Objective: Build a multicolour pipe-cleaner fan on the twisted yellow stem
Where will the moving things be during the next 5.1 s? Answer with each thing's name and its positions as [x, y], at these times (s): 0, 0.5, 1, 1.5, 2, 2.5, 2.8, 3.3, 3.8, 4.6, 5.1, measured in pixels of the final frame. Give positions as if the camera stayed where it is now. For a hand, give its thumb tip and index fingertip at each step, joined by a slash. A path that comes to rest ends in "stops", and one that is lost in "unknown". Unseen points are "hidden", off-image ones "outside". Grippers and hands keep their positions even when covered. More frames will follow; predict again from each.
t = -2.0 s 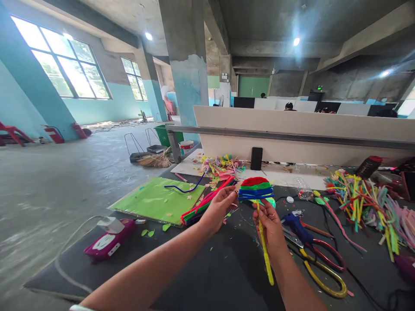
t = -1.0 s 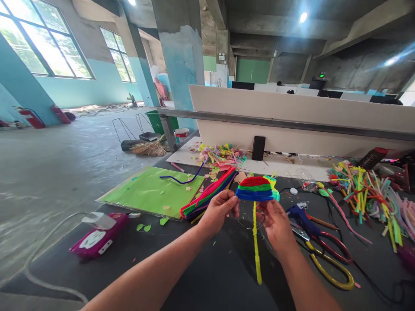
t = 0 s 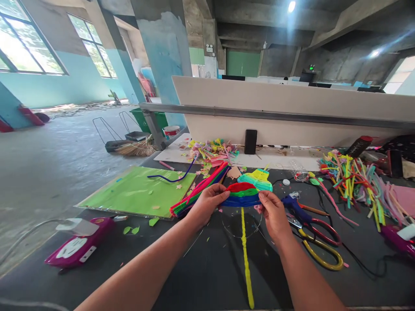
multicolour pipe-cleaner fan with yellow stem: [242, 200] [245, 203] [247, 201] [246, 199] [242, 193] [240, 199] [236, 195] [242, 205] [253, 212] [230, 199] [228, 193]
left hand: [230, 193]/[227, 195] [230, 192]/[230, 197] [235, 209]/[236, 201] [232, 198]/[230, 194] [228, 193]/[226, 190] [237, 208]/[237, 196] [234, 203]/[234, 198] [237, 210]/[239, 206] [226, 207]/[234, 189] [233, 210]/[234, 203] [229, 202]/[234, 202]
right hand: [259, 195]/[258, 195] [261, 194]/[261, 195] [264, 193]/[264, 193] [264, 193]/[263, 192] [259, 196]/[259, 198] [259, 196]/[259, 200] [259, 197]/[252, 199] [244, 212]/[241, 212] [252, 216]/[253, 218] [239, 209]/[236, 213] [246, 206]/[240, 200]

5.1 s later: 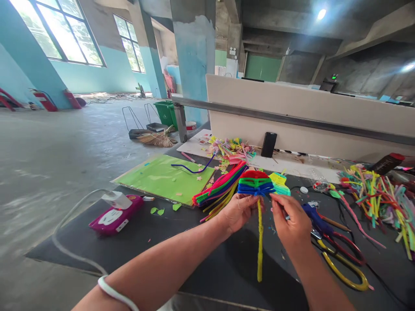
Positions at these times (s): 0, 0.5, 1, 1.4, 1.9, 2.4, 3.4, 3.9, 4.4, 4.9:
multicolour pipe-cleaner fan with yellow stem: [256, 189] [264, 197] [267, 198] [267, 196] [261, 195] [262, 199] [260, 206] stops
left hand: [259, 197]/[261, 199] [267, 206]/[267, 205] [270, 209]/[267, 209] [266, 204]/[262, 207] [263, 202]/[262, 206] [266, 209]/[265, 211] [258, 202]/[259, 203] [259, 204]/[258, 205] stops
right hand: [274, 205]/[269, 197] [272, 207]/[272, 207] [273, 206]/[274, 213] [274, 206]/[274, 210] [268, 206]/[268, 202] [270, 204]/[270, 206] [268, 207]/[265, 209] [264, 208]/[263, 210] stops

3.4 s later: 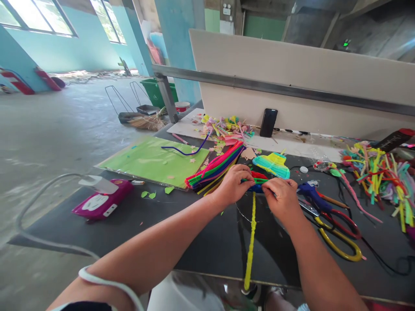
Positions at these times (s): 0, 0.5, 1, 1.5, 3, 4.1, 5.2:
multicolour pipe-cleaner fan with yellow stem: [256, 187] [256, 189] [255, 190] [256, 190] [269, 179] [261, 179] [267, 185]
left hand: [255, 183]/[255, 184] [256, 185]/[255, 187] [254, 187]/[253, 188] [254, 187]/[255, 186] [259, 187]/[259, 186] [260, 185]/[259, 184] [259, 191]/[261, 190]
right hand: [265, 188]/[262, 190] [261, 189]/[260, 191] [261, 190]/[261, 195] [261, 190]/[260, 192] [268, 186]/[260, 190] [278, 179]/[273, 182] [270, 187]/[269, 182]

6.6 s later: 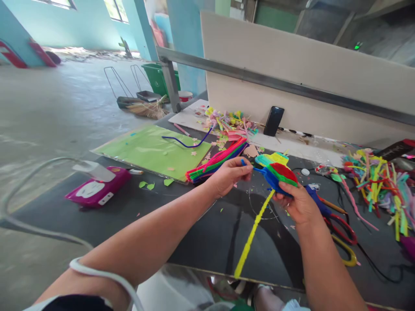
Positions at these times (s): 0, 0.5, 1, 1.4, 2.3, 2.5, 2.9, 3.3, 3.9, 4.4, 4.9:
multicolour pipe-cleaner fan with yellow stem: [276, 181] [280, 178] [286, 178] [277, 180] [271, 182] [268, 179] [260, 170] [262, 171] [259, 168] [260, 170] [265, 178]
left hand: [253, 168]/[251, 170] [267, 223]/[271, 223] [253, 168]/[252, 165] [272, 192]/[268, 190] [271, 192]/[270, 187] [267, 189]/[265, 184] [260, 179]/[256, 175] [260, 182]/[257, 179] [258, 178]/[254, 175] [260, 179]/[255, 174] [271, 194]/[265, 183]
right hand: [279, 183]/[280, 178] [281, 180]/[282, 179] [289, 179]/[289, 180] [282, 179]/[282, 180] [276, 182]/[276, 182] [279, 179]/[272, 179] [273, 183]/[272, 182] [264, 196]/[263, 197] [265, 195]/[266, 201] [259, 194]/[261, 202] [267, 190]/[266, 185]

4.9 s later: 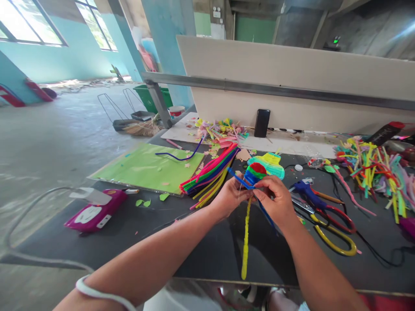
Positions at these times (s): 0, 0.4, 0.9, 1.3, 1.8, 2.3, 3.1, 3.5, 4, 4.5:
multicolour pipe-cleaner fan with yellow stem: [252, 180] [250, 177] [248, 172] [249, 172] [247, 172] [250, 174] [254, 180] [265, 182] [282, 178] [259, 182]
left hand: [258, 194]/[253, 184] [254, 189]/[250, 184] [248, 182]/[244, 178] [245, 180]/[242, 177] [248, 183]/[246, 180] [250, 186]/[250, 181] [253, 191]/[253, 187] [251, 185]/[248, 185] [242, 173]/[239, 171] [260, 193]/[255, 193]
right hand: [256, 191]/[254, 187] [264, 186]/[260, 186] [257, 197]/[250, 193] [265, 187]/[259, 184] [262, 186]/[261, 184] [255, 191]/[254, 190] [270, 178]/[266, 172] [274, 177]/[275, 180] [284, 174]/[282, 181] [272, 178]/[272, 182]

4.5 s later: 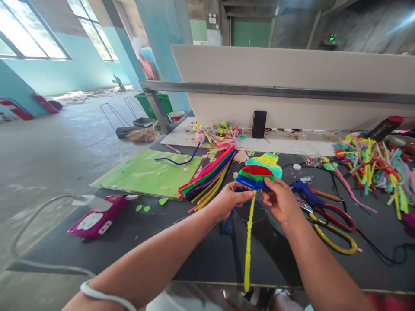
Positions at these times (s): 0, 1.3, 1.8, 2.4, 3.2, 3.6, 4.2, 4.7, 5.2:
multicolour pipe-cleaner fan with yellow stem: [254, 183] [252, 188] [256, 185] [259, 182] [256, 185] [267, 180] [288, 167] [261, 179] [256, 182]
left hand: [255, 194]/[251, 194] [254, 196]/[248, 199] [235, 185]/[239, 183] [238, 179]/[240, 176] [237, 177]/[239, 170] [237, 178]/[239, 165] [240, 183]/[241, 183] [247, 182]/[245, 182] [251, 189]/[249, 189]
right hand: [266, 179]/[267, 182] [258, 190]/[257, 185] [262, 187]/[261, 178] [264, 183]/[263, 177] [263, 187]/[261, 180] [272, 182]/[270, 177] [292, 170]/[292, 166] [269, 180]/[268, 175] [263, 183]/[263, 175]

